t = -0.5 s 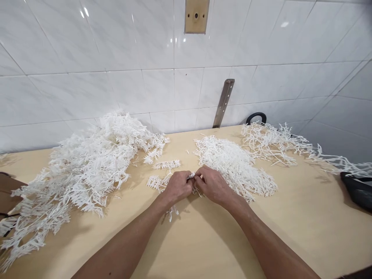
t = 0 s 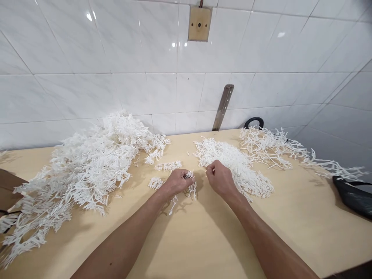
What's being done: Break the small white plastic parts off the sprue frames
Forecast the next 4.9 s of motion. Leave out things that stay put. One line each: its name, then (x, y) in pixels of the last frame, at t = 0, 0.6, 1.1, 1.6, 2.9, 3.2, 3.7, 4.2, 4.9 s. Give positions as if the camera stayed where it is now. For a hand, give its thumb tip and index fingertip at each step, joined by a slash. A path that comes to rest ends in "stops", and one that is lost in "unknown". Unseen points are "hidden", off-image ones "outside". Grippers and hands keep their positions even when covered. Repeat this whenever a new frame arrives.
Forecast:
white plastic sprue frame: (190, 182) (192, 179) (193, 178) (192, 178) (189, 175) (187, 171) (190, 170) (188, 168) (188, 171)
left hand: (195, 181)/(191, 184) (196, 178)/(188, 182) (196, 176)/(187, 182) (195, 175)/(185, 180) (191, 172)/(186, 178) (191, 169)/(185, 176) (195, 169)/(187, 177) (197, 167)/(186, 176) (192, 170)/(186, 179)
right hand: (208, 170)/(207, 172) (196, 177)/(195, 179) (197, 179)/(197, 182) (197, 178)/(198, 182) (192, 176)/(196, 182) (194, 176)/(194, 179) (231, 160)/(232, 155) (195, 173)/(195, 175) (194, 173)/(195, 181)

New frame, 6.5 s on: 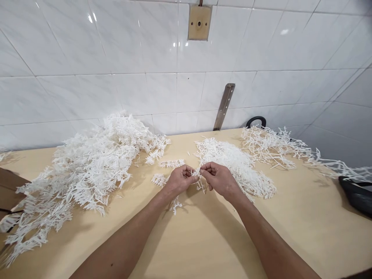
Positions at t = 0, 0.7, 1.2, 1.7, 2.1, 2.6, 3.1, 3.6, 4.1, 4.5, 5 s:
white plastic sprue frame: (195, 177) (192, 178) (194, 178) (164, 177) (165, 177) (191, 178) (191, 173) (195, 178) (192, 179) stops
left hand: (201, 179)/(195, 175) (192, 170)/(188, 172) (191, 174)/(192, 177) (194, 175)/(193, 185) (193, 171)/(194, 182) (192, 168)/(193, 174) (196, 167)/(191, 171) (200, 173)/(196, 178) (193, 174)/(192, 180) stops
right hand: (201, 171)/(201, 172) (197, 176)/(197, 178) (197, 175)/(199, 177) (197, 173)/(198, 175) (195, 172)/(198, 169) (193, 171)/(197, 168) (193, 173)/(196, 167) (204, 165)/(199, 165) (196, 174)/(195, 178) (196, 175)/(196, 180) (197, 175)/(197, 181)

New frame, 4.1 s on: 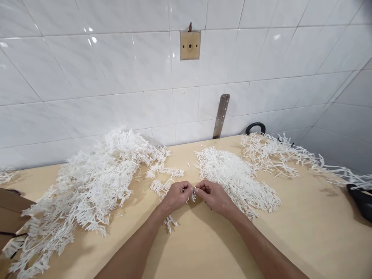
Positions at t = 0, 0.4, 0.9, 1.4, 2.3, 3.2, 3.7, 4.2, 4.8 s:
right hand: (196, 189)/(196, 192) (197, 190)/(197, 195) (197, 190)/(198, 195) (197, 190)/(195, 192) (198, 188)/(198, 190) (208, 177)/(208, 177) (196, 185)/(194, 185) (197, 186)/(195, 186) (196, 187)/(194, 189)

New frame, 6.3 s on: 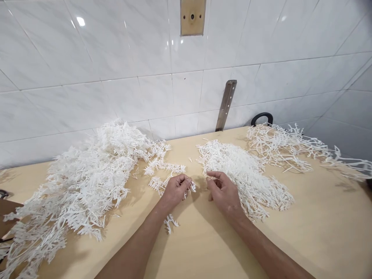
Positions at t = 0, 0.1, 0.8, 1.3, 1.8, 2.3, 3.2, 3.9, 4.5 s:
white plastic sprue frame: (191, 187) (193, 188) (166, 181) stops
right hand: (206, 178)/(207, 176) (202, 182)/(201, 182) (199, 186)/(198, 190) (199, 186)/(198, 189) (201, 186)/(200, 191) (209, 177)/(211, 180) (198, 186)/(198, 185) (197, 185)/(199, 185) (197, 187)/(199, 195)

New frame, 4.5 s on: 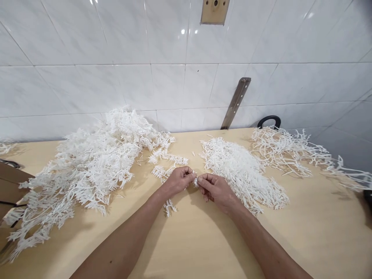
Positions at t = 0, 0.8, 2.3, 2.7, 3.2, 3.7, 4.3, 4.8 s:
right hand: (198, 178)/(200, 185) (200, 181)/(200, 184) (202, 175)/(200, 176) (199, 178)/(199, 185) (198, 179)/(197, 183) (198, 181)/(198, 186) (208, 175)/(207, 177) (203, 177)/(198, 175)

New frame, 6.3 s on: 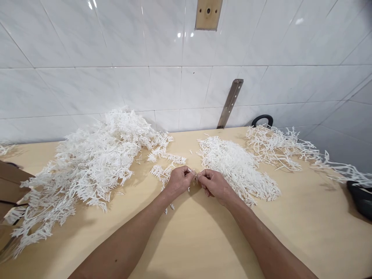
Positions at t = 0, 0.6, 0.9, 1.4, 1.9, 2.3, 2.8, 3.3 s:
white plastic sprue frame: (167, 170) (168, 169) (172, 174) (173, 170) (175, 190) (179, 186) (178, 183) (178, 178)
small white plastic part: hidden (203, 172) (229, 164) hidden hidden hidden hidden hidden
left hand: (195, 173)/(192, 178) (194, 174)/(196, 178) (205, 192)/(202, 192) (198, 172)/(202, 173) (169, 171)/(172, 174) (172, 171)/(170, 176) (176, 164)/(175, 169) (174, 161)/(176, 162)
right hand: (198, 176)/(201, 183) (208, 173)/(207, 176) (221, 162)/(224, 162) (202, 171)/(201, 176) (192, 185)/(190, 188) (200, 177)/(194, 171) (187, 185)/(186, 186) (186, 188)/(186, 183)

